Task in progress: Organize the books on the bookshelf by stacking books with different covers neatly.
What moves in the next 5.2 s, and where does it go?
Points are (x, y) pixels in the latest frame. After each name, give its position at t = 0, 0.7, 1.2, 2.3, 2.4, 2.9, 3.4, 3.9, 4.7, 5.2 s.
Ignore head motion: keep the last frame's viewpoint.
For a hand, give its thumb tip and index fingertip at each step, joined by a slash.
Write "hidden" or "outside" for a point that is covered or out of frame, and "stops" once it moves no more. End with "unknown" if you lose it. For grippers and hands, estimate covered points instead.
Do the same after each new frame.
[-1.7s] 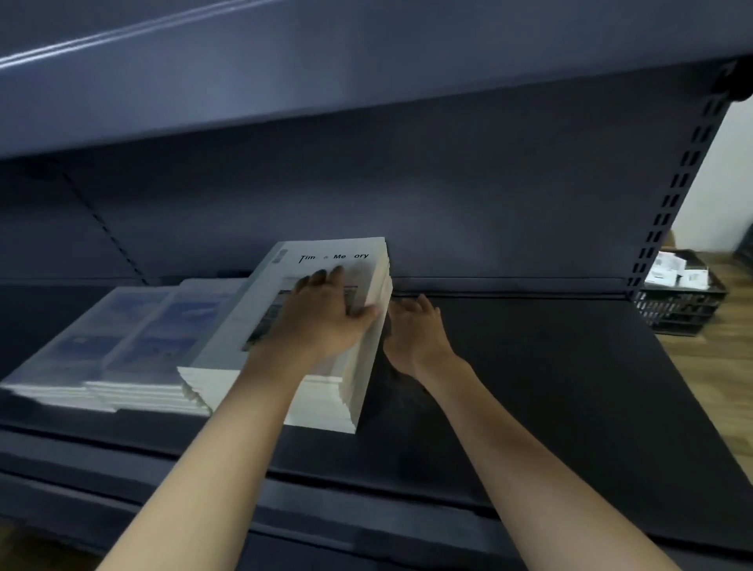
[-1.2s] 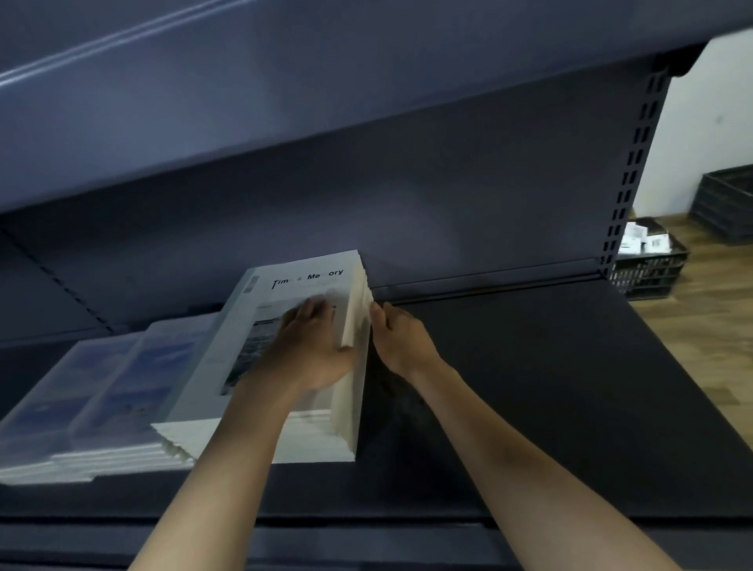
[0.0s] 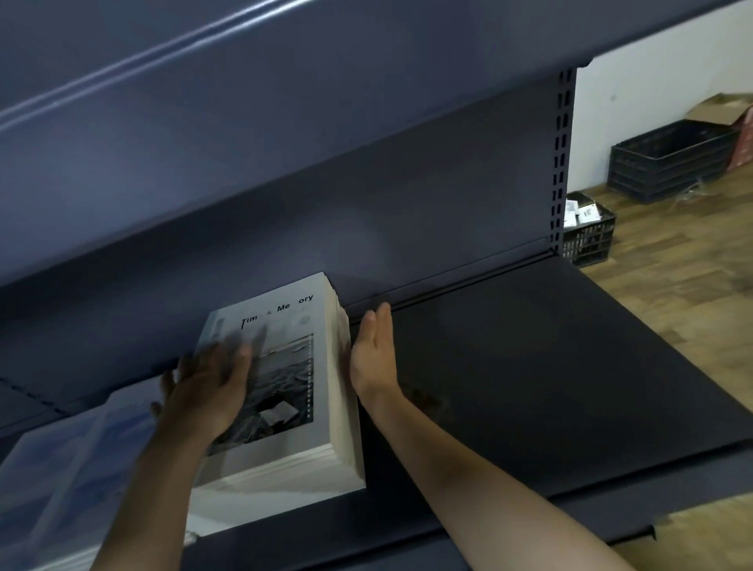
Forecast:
stack of purple 'Want to do' notebooks: (108, 471) (108, 471) (108, 471) (108, 471) (108, 471) (108, 471) (100, 477) (110, 475) (112, 472) (127, 464)
left hand: (247, 340)/(220, 339) (234, 359)/(219, 349) (230, 359)/(214, 355) (144, 447)/(160, 449) (121, 458)/(139, 457) (28, 528)/(45, 510) outside/(12, 505) (54, 570)/(63, 486) (62, 562)/(71, 485) (95, 558)/(49, 471)
right hand: (370, 313)/(383, 300) (338, 313)/(330, 318) (331, 307)/(328, 307) (205, 404)/(218, 383) (197, 406)/(211, 384) (111, 555)/(127, 492) (118, 541)/(113, 511) outside/(46, 497) (43, 568)/(52, 506) outside/(88, 506)

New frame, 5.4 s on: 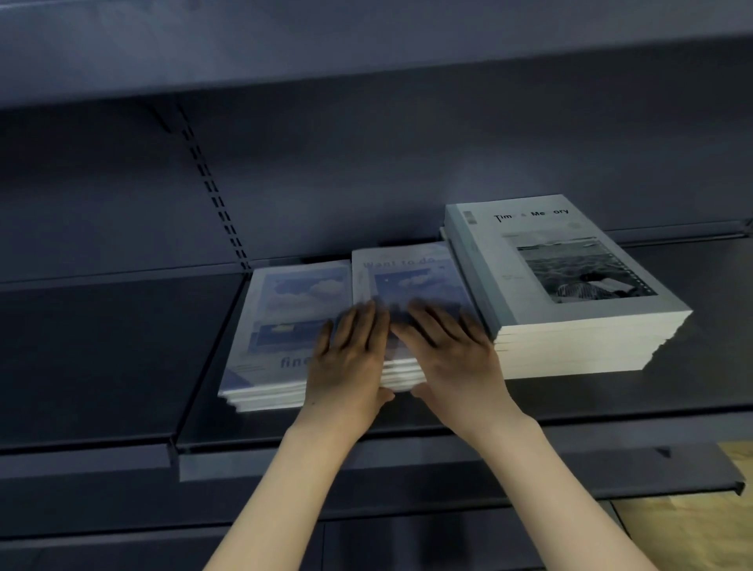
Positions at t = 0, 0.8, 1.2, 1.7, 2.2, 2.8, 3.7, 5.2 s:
left hand: (399, 373)/(383, 289) (394, 414)/(374, 339) (396, 412)/(373, 343) (395, 388)/(383, 325) (368, 380)/(346, 299) (242, 383)/(243, 345) (252, 387)/(248, 325) (252, 403)/(225, 324)
right hand: (415, 398)/(398, 331) (424, 392)/(419, 324) (421, 401)/(421, 332) (413, 369)/(401, 307) (421, 380)/(401, 298) (289, 396)/(287, 321) (301, 393)/(291, 326) (355, 429)/(316, 356)

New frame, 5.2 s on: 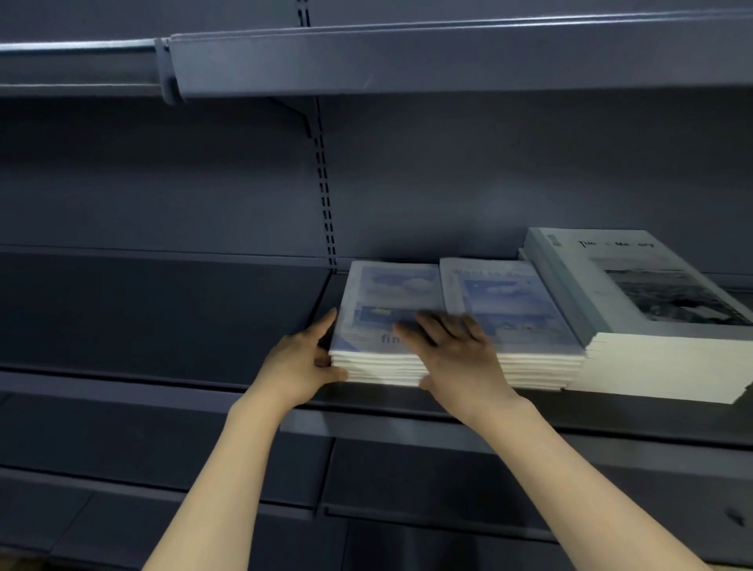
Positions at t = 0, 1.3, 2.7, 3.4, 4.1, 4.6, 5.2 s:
left hand: (351, 372)/(333, 301) (348, 361)/(347, 353) (346, 375)/(349, 360) (319, 308)/(320, 292) (393, 251)/(376, 272) (384, 262)/(354, 263) (384, 262)/(357, 266)
right hand: (436, 415)/(407, 342) (410, 366)/(393, 310) (388, 339)/(391, 321) (388, 369)/(390, 312) (397, 362)/(390, 303) (392, 359)/(386, 300) (399, 367)/(384, 299)

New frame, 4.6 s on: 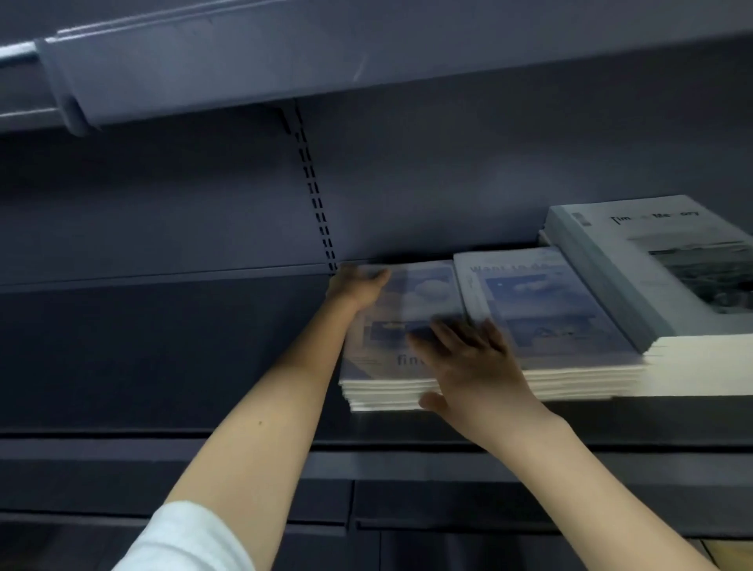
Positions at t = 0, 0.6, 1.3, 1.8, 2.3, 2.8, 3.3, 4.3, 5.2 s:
left hand: (390, 266)/(357, 269) (391, 268)/(361, 272) (477, 388)/(432, 316) (439, 421)/(426, 336) (442, 407)/(427, 336) (411, 393)/(377, 302) (384, 400)/(329, 324) (375, 405)/(348, 402) (374, 396)/(350, 392)
right hand: (416, 386)/(401, 318) (424, 392)/(398, 317) (439, 304)/(428, 273) (399, 295)/(402, 281) (401, 290)/(405, 272) (411, 305)/(411, 286) (467, 403)/(457, 401) (474, 429)/(471, 388) (459, 429)/(468, 391)

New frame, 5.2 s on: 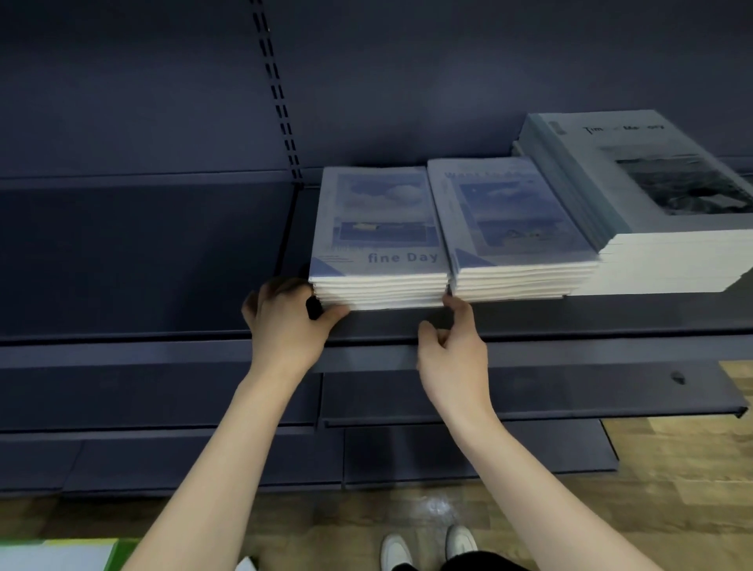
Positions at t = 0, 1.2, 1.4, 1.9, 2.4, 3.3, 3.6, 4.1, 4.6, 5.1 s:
left hand: (346, 297)/(321, 296) (353, 299)/(331, 273) (351, 300)/(330, 273) (349, 300)/(328, 271) (347, 301)/(329, 275) (348, 301)/(328, 254) (346, 299)/(336, 262) (348, 296)/(342, 274) (356, 295)/(314, 294) (397, 289)/(366, 182)
right hand: (428, 323)/(438, 291) (416, 323)/(441, 284) (412, 323)/(444, 286) (443, 308)/(447, 288) (436, 308)/(441, 318) (427, 307)/(439, 311) (432, 298)/(441, 300) (436, 307)/(448, 322) (441, 299)/(450, 305) (450, 281)/(455, 275)

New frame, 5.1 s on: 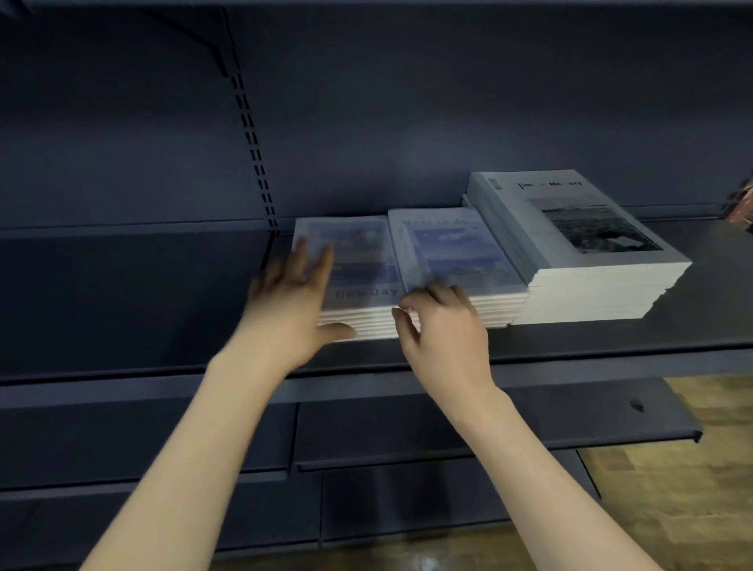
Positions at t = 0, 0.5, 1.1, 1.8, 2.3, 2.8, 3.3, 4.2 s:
stack of purple 'Want to do' notebooks: (454, 261) (455, 263) (455, 262) (455, 262) (457, 264) (451, 261) (451, 260) (470, 258)
left hand: (355, 321)/(326, 230) (424, 324)/(421, 253) (418, 312)/(421, 251) (419, 313)/(416, 251) (420, 318)/(419, 250) (434, 310)/(429, 248) (440, 309)/(429, 251) (464, 244)/(441, 209)
right hand: (402, 312)/(406, 307) (438, 335)/(432, 264) (431, 325)/(426, 258) (429, 312)/(423, 252) (441, 317)/(434, 255) (450, 312)/(448, 251) (447, 310)/(447, 250) (477, 244)/(496, 192)

